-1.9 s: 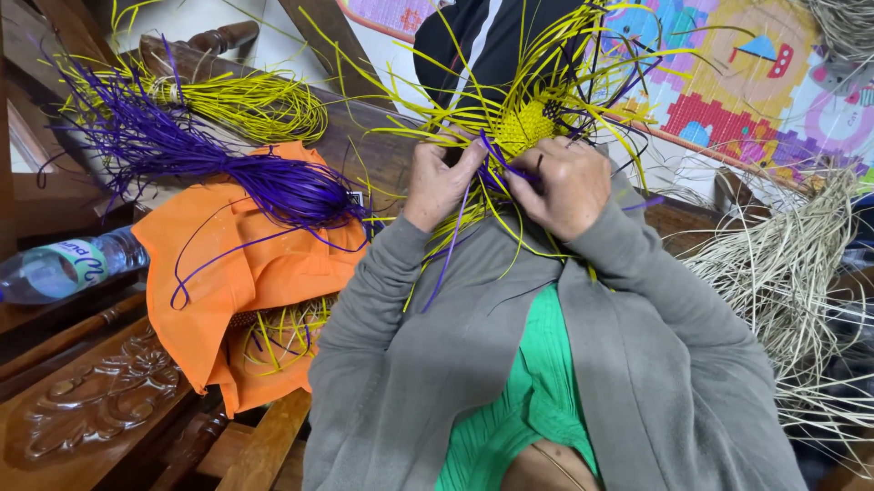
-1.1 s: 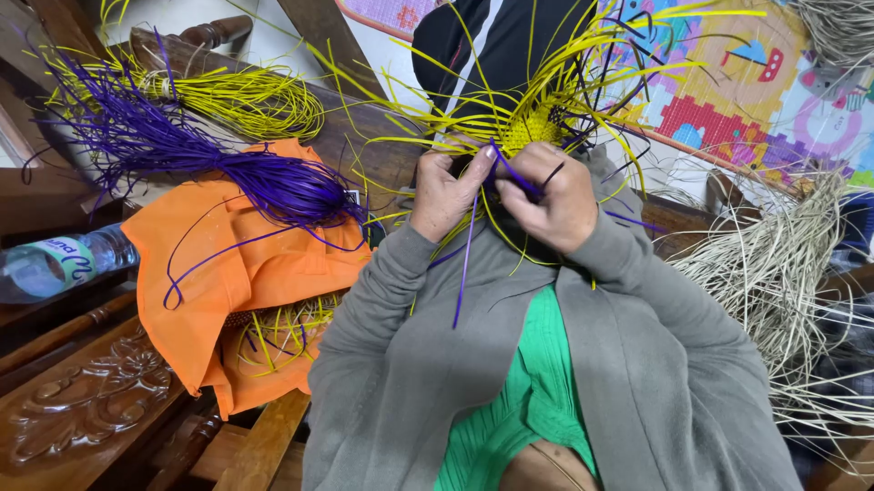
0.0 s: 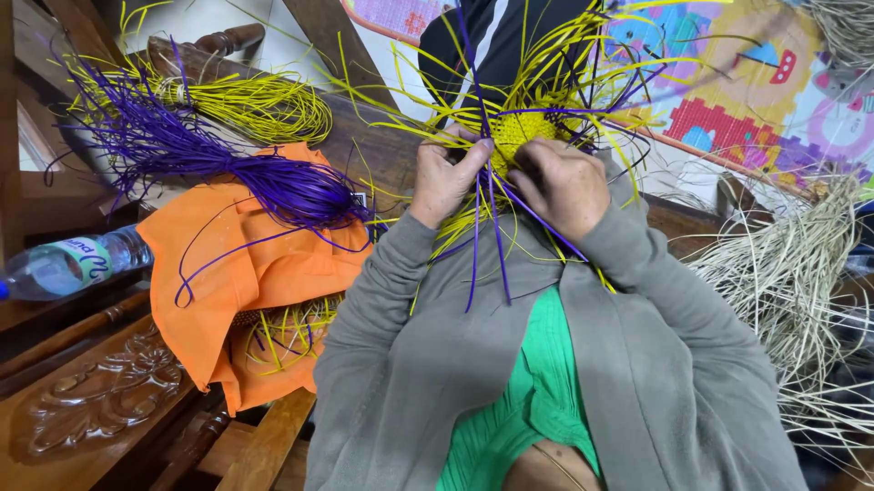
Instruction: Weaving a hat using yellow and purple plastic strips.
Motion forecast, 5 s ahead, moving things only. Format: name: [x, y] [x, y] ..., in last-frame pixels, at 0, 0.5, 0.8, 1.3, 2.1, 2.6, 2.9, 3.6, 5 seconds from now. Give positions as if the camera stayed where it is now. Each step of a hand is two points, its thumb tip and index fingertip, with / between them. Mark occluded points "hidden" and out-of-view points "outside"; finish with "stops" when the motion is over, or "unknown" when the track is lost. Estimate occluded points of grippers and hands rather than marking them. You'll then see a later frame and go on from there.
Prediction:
partly woven yellow and purple hat: [522, 134] [517, 134] [520, 131] [517, 129] [518, 129] [521, 120] [530, 98] [510, 129] [514, 119]
left hand: [487, 145]/[482, 147] [490, 149]/[481, 152] [491, 151]/[486, 148] [493, 144]/[487, 146] [493, 147]/[492, 140] [494, 152]/[490, 146] [495, 160]/[485, 151] [469, 139]/[469, 141] [474, 141]/[477, 142]
right hand: [514, 175]/[525, 161] [520, 178]/[514, 168] [511, 152]/[506, 130] [508, 154]/[516, 143] [512, 153]/[524, 141] [503, 151]/[491, 154] [463, 150]/[441, 147] [501, 149]/[495, 134] [489, 163]/[486, 144]

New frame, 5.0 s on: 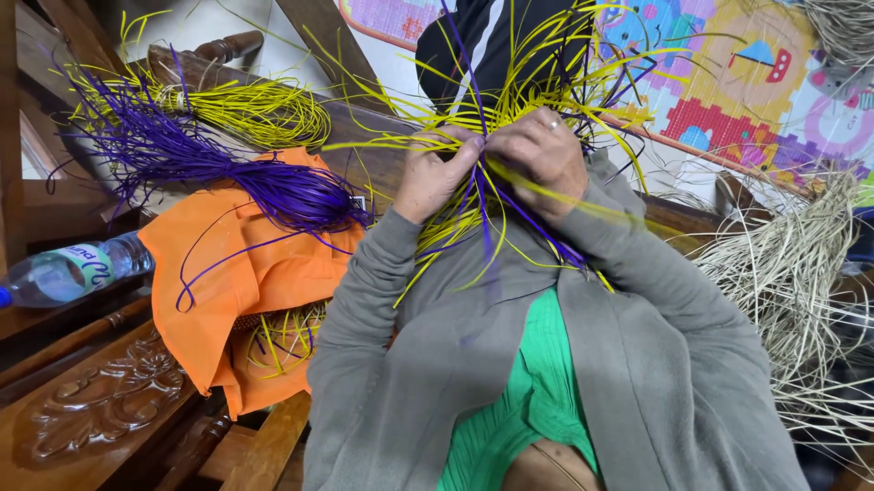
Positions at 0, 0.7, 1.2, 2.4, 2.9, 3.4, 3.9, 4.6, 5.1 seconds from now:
partly woven yellow and purple hat: [516, 120] [517, 131] [522, 116] [519, 130] [514, 141] [519, 142] [516, 125] [520, 117] [523, 120]
left hand: [477, 143]/[479, 143] [482, 142]/[480, 139] [490, 134]/[483, 135] [490, 147]/[485, 142] [495, 153]/[488, 140] [493, 144]/[484, 134] [484, 129]/[478, 129] [460, 107]/[482, 125] [471, 143]/[475, 137]
right hand: [492, 164]/[489, 146] [504, 130]/[504, 119] [497, 175]/[497, 158] [517, 162]/[518, 153] [524, 125]/[506, 126] [509, 134]/[507, 117] [509, 168]/[508, 153] [489, 202]/[496, 184] [498, 185]/[508, 173]

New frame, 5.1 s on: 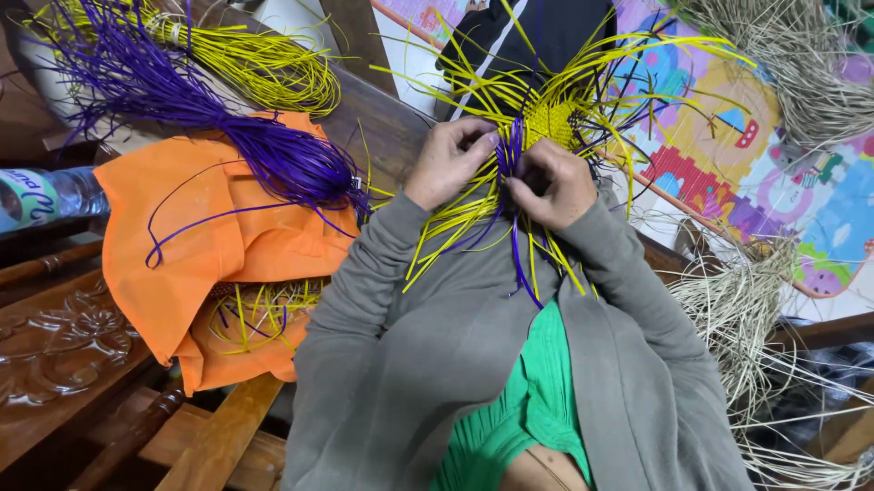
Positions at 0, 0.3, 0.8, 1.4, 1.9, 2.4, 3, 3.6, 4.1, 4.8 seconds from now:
partly woven yellow and purple hat: [549, 125] [544, 117] [553, 127] [574, 113] stops
left hand: [493, 138]/[497, 134] [491, 134]/[491, 131] [475, 144]/[481, 138] [356, 129]/[356, 120] [409, 125]/[400, 114] [408, 123]/[394, 110] [442, 125]/[433, 112] [455, 136]/[452, 124] [427, 145]/[422, 131] [353, 147]/[345, 135]
right hand: [512, 183]/[525, 173] [511, 168]/[520, 132] [528, 203]/[533, 175] [714, 250]/[713, 246] [615, 278]/[617, 278] [672, 282]/[670, 279] [671, 275]/[712, 267] [596, 264]/[614, 242] [642, 256]/[661, 238] [767, 239]/[786, 222]

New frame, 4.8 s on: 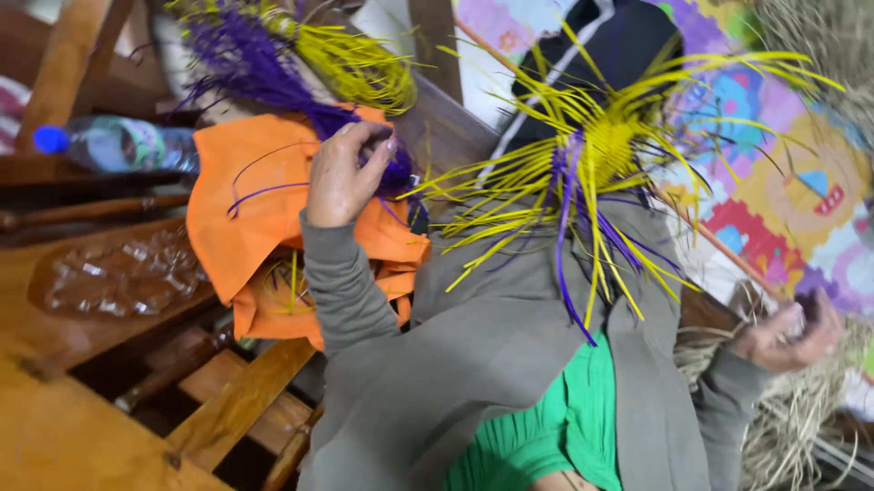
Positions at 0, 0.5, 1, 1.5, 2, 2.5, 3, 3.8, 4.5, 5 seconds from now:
bundle of purple strips: [303, 102] [303, 102] [323, 104] [316, 85] [328, 94] [339, 95] [333, 92] [340, 111] [363, 100] [310, 99]
single purple strip: hidden hidden hidden hidden hidden hidden hidden [426, 138] [411, 142] [646, 234]
left hand: [390, 145]/[384, 134] [331, 127]/[326, 128] [359, 130]/[333, 151] [300, 113]/[307, 115] [327, 133]/[326, 137] [357, 139]/[354, 144] [360, 145]/[357, 143] [346, 142]/[345, 138] [353, 138]/[342, 145] [306, 141]/[295, 148]

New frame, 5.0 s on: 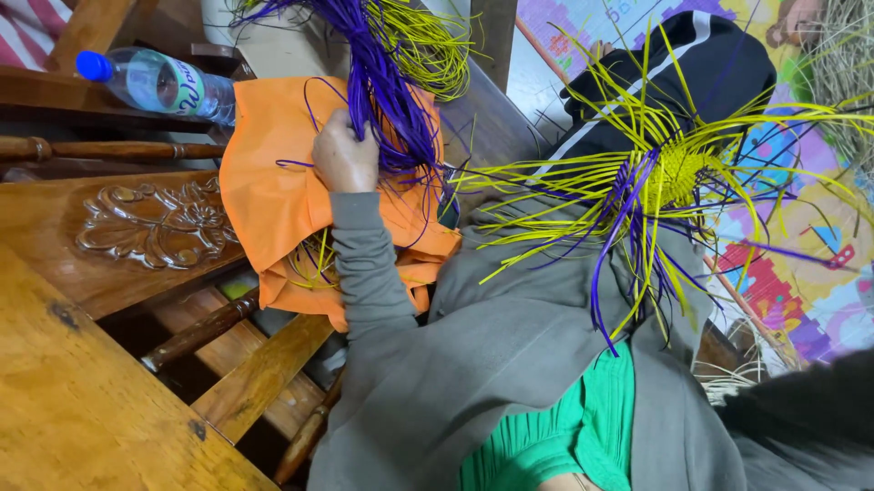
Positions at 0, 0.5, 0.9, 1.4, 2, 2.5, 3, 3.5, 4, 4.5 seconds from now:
bundle of purple strips: [378, 82] [412, 76] stops
single purple strip: [778, 251] outside outside outside [781, 337] [772, 305] [783, 313] [779, 306] outside outside
flat bamboo stick: hidden hidden hidden hidden hidden hidden hidden [762, 397] [817, 357] [790, 311]
left hand: [368, 123]/[356, 128] [381, 112]/[370, 84] [777, 375]/[825, 356] [732, 286]/[744, 281] [728, 326]/[726, 320] [716, 303]/[709, 297] [730, 310]/[725, 305] [725, 298]/[721, 294] [746, 345]/[763, 334] [735, 326]/[746, 320]

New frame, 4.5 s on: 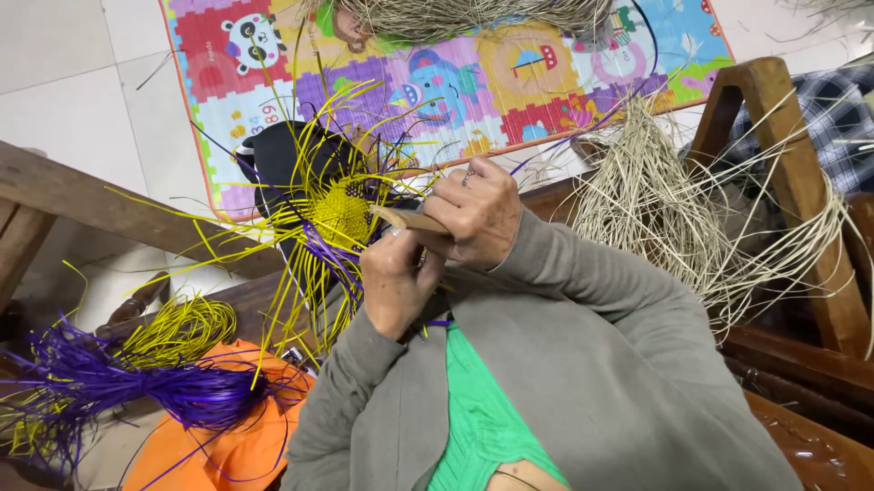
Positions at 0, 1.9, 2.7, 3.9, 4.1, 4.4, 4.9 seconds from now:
single purple strip: [567, 139] [496, 156] [412, 99] [431, 150] [445, 126] [438, 129] hidden
flat bamboo stick: [417, 225] hidden hidden [482, 14] outside [568, 9] [650, 17]
left hand: [437, 249]/[430, 243] [394, 256]/[392, 252] [334, 214]/[334, 226] [404, 217]/[414, 235] [387, 223]/[398, 242] [299, 244]/[316, 265] unknown

